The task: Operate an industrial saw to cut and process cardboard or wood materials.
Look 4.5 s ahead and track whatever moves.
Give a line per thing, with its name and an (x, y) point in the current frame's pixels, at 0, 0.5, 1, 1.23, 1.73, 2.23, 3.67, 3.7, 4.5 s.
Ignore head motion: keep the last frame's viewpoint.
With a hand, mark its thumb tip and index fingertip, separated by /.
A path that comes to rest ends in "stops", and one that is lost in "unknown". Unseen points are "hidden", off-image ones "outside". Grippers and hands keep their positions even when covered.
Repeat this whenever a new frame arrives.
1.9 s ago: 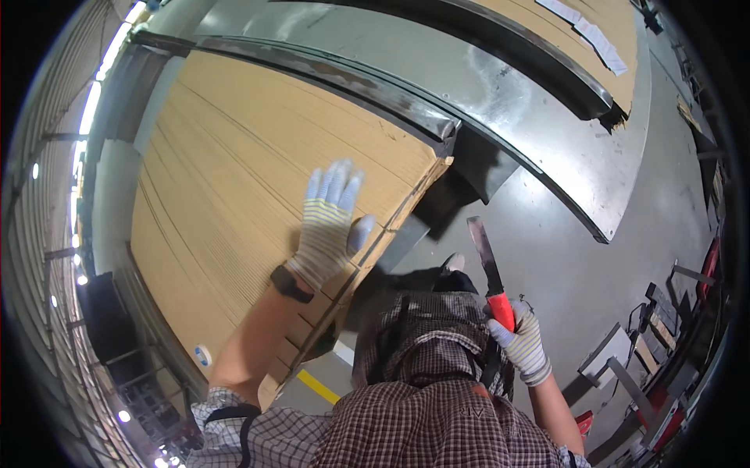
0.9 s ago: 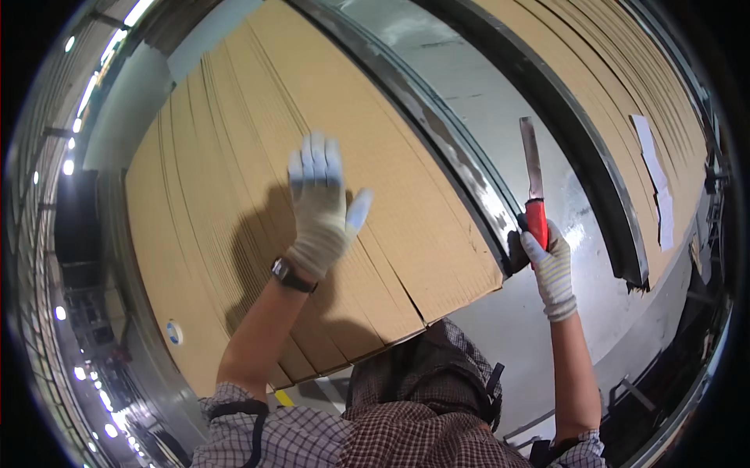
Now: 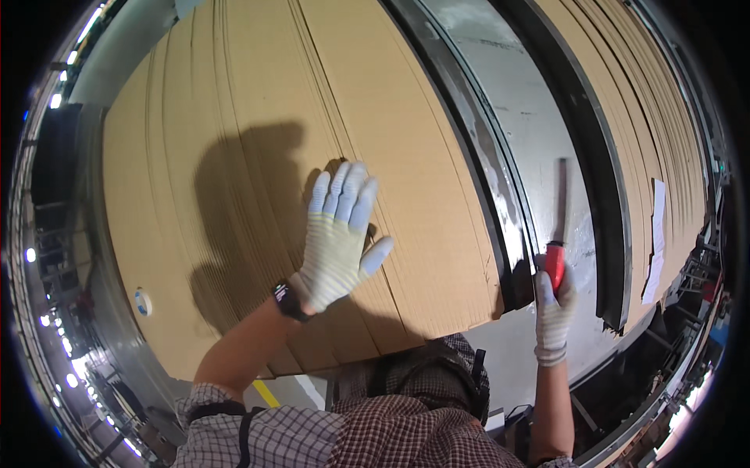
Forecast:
red-handled knife: (557, 241) (427, 267) (440, 259) (440, 256) (442, 251) (440, 264) (500, 350) (500, 349) (483, 347)
left hand: (379, 243)/(367, 184) (364, 247)/(367, 227) (373, 265)/(383, 217) (380, 294)/(392, 240) (372, 301)/(386, 257) (341, 82)/(315, 44) (442, 256)/(463, 224) (442, 257)/(463, 224) (438, 261)/(462, 238)
right hand: (539, 275)/(542, 261) (422, 305)/(425, 281) (427, 301)/(428, 279) (427, 299)/(430, 277) (430, 297)/(430, 275) (428, 305)/(427, 284) (502, 383)/(511, 358) (501, 382)/(510, 356) (483, 360)/(492, 359)

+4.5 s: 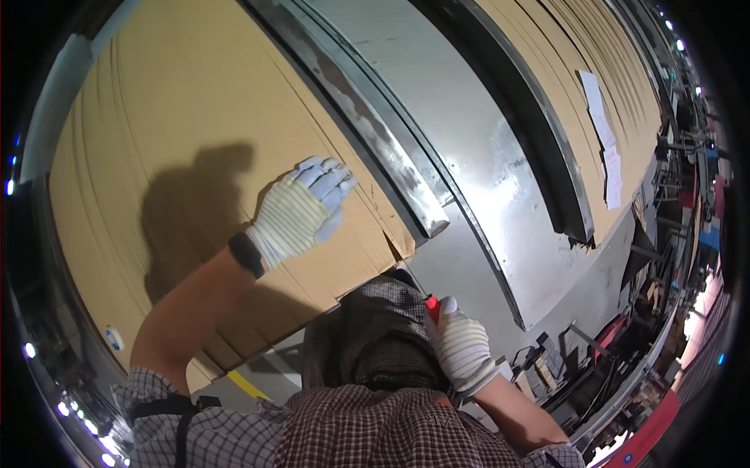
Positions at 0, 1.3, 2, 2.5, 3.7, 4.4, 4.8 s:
red-handled knife: (423, 292) (409, 294) (221, 241) stops
dark-edged cardboard offcut: (332, 131) (332, 131) (307, 91) (341, 147) (396, 210) (499, 298) hidden
narrow bundle of cardboard strips: hidden hidden (279, 97) (313, 153) (338, 183) stops
left hand: (334, 207)/(351, 177) (322, 192)/(329, 168) (341, 206)/(346, 177) (381, 266)/(386, 248) (427, 321)/(441, 326) (453, 269)/(460, 270) (390, 304)/(399, 272)
right hand: (429, 308)/(442, 304) (438, 310)/(436, 308) (414, 199)/(424, 203) (424, 285)/(434, 264) (485, 398)/(489, 382) (516, 375)/(524, 356) (453, 282)/(448, 261)

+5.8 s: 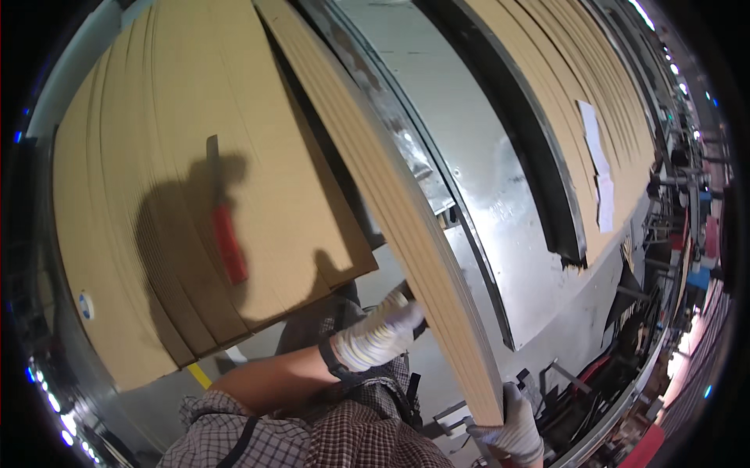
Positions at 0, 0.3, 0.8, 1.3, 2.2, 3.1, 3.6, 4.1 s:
narrow bundle of cardboard strips: (381, 187) (371, 287) (232, 412) (106, 365) (102, 384) (147, 382) (130, 375) (118, 338)
wide bundle of cardboard strips: hidden hidden hidden hidden (90, 305) (90, 305) (90, 305) (90, 321)
left hand: (422, 299)/(449, 274) (359, 409)/(440, 306) outside/(271, 435) (115, 423)/(138, 395) (139, 368)/(149, 366) (128, 360)/(138, 350) (127, 365)/(135, 353) (130, 367)/(136, 359)
right hand: (469, 430)/(494, 389) (418, 460)/(464, 446) outside (184, 447)/(182, 449) (150, 455)/(163, 436) (170, 426)/(177, 410) (144, 416)/(148, 398) (110, 368)/(119, 357)

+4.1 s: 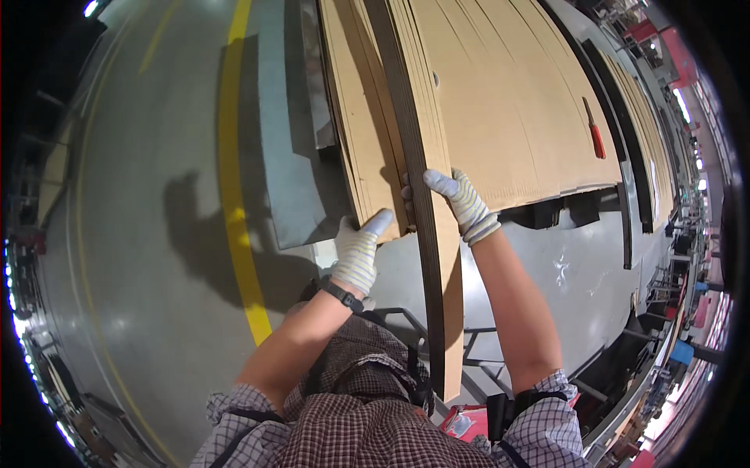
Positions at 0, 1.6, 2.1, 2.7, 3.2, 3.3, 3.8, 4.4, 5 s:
narrow bundle of cardboard strips: (427, 152) (432, 293) (411, 250) (398, 212) (393, 176) (391, 152) (379, 105) (374, 66) (374, 66)
wide bundle of cardboard strips: (357, 105) (346, 161) (346, 161) (346, 161) (354, 169) (354, 165) (347, 139) (341, 106) (314, 91)
left hand: (385, 210)/(371, 211) (365, 357)/(367, 348) (419, 313)/(409, 301) (335, 306)/(323, 275) (371, 302)/(367, 282) (369, 313)/(368, 294) (371, 303)/(372, 288) (346, 259)/(349, 262) (301, 229)/(290, 243)
right hand: (425, 172)/(411, 175) (414, 410)/(417, 379) (394, 364)/(406, 327) (398, 369)/(404, 345) (394, 294)/(401, 274) (400, 341)/(405, 311) (390, 252)/(394, 251) (403, 257)/(397, 261) (594, 143)/(595, 142)

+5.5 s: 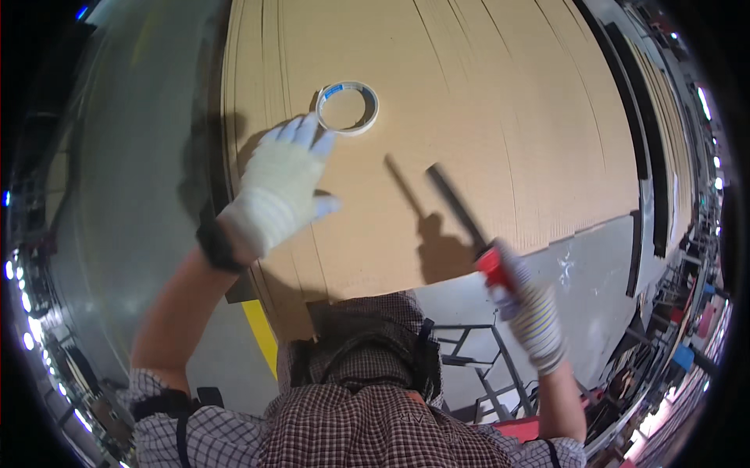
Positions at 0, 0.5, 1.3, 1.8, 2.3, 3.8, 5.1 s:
red-handled knife: (480, 246) (402, 337) (380, 285) (440, 314) (427, 293) (381, 330) hidden
wide bundle of cardboard strips: (246, 135) (246, 135) (246, 135) (246, 135) (246, 135) (307, 179) (295, 189)
left hand: (331, 192)/(326, 135) (364, 208)/(365, 172) (356, 205)/(357, 180) (421, 190)/(413, 157) (420, 189)/(420, 158) (307, 265)/(287, 239) (299, 247)/(281, 223)
right hand: (502, 284)/(504, 242) (409, 375)/(422, 340) (383, 315)/(392, 289) (434, 350)/(452, 326) (424, 329)/(440, 299) (350, 340)/(363, 329) (323, 322)/(328, 286)

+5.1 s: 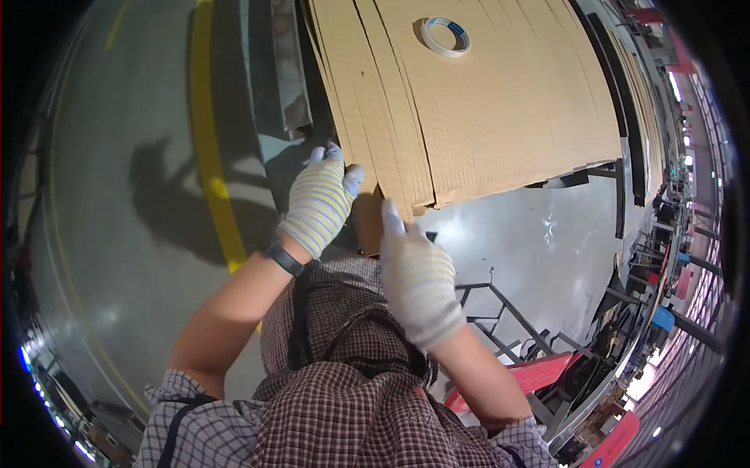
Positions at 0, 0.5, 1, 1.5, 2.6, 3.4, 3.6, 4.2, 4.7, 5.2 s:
red-handled knife: hidden (402, 257) (394, 255) (380, 247) (344, 237) (469, 125) (462, 62) stops
wide bundle of cardboard strips: (359, 105) (359, 71) (359, 71) (359, 71) (359, 71) (359, 71) (359, 71) (364, 90) (368, 97) (373, 106)
thin bundle of cardboard edge strips: hidden hidden hidden hidden hidden (341, 84) (341, 84) (338, 94) (334, 135) (348, 115)
left hand: (355, 172)/(329, 150) (422, 142)/(414, 86) unknown
right hand: (392, 250)/(398, 206) (403, 282)/(416, 264) (393, 265)/(409, 267) (379, 257)/(391, 257) (355, 254)/(364, 247) (462, 214)/(500, 197) (414, 231)/(423, 224) (387, 252)/(387, 243) (394, 226)/(383, 225) (378, 249)/(368, 237)

